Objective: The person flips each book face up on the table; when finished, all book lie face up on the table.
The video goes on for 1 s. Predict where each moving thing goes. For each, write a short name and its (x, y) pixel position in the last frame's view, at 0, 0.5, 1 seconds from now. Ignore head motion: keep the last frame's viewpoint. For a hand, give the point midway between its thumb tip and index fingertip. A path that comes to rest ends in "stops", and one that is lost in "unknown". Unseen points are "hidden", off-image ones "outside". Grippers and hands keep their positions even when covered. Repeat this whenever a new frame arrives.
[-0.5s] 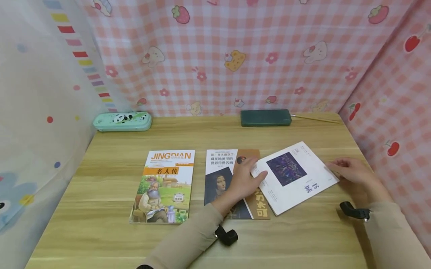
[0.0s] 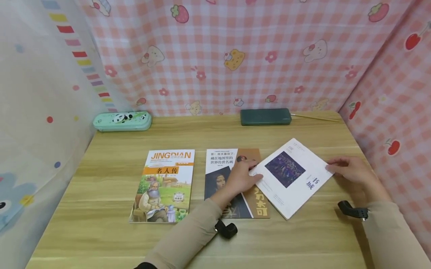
left hand: (258, 167) (262, 184) (269, 184)
right hand: (320, 163) (317, 157) (314, 154)

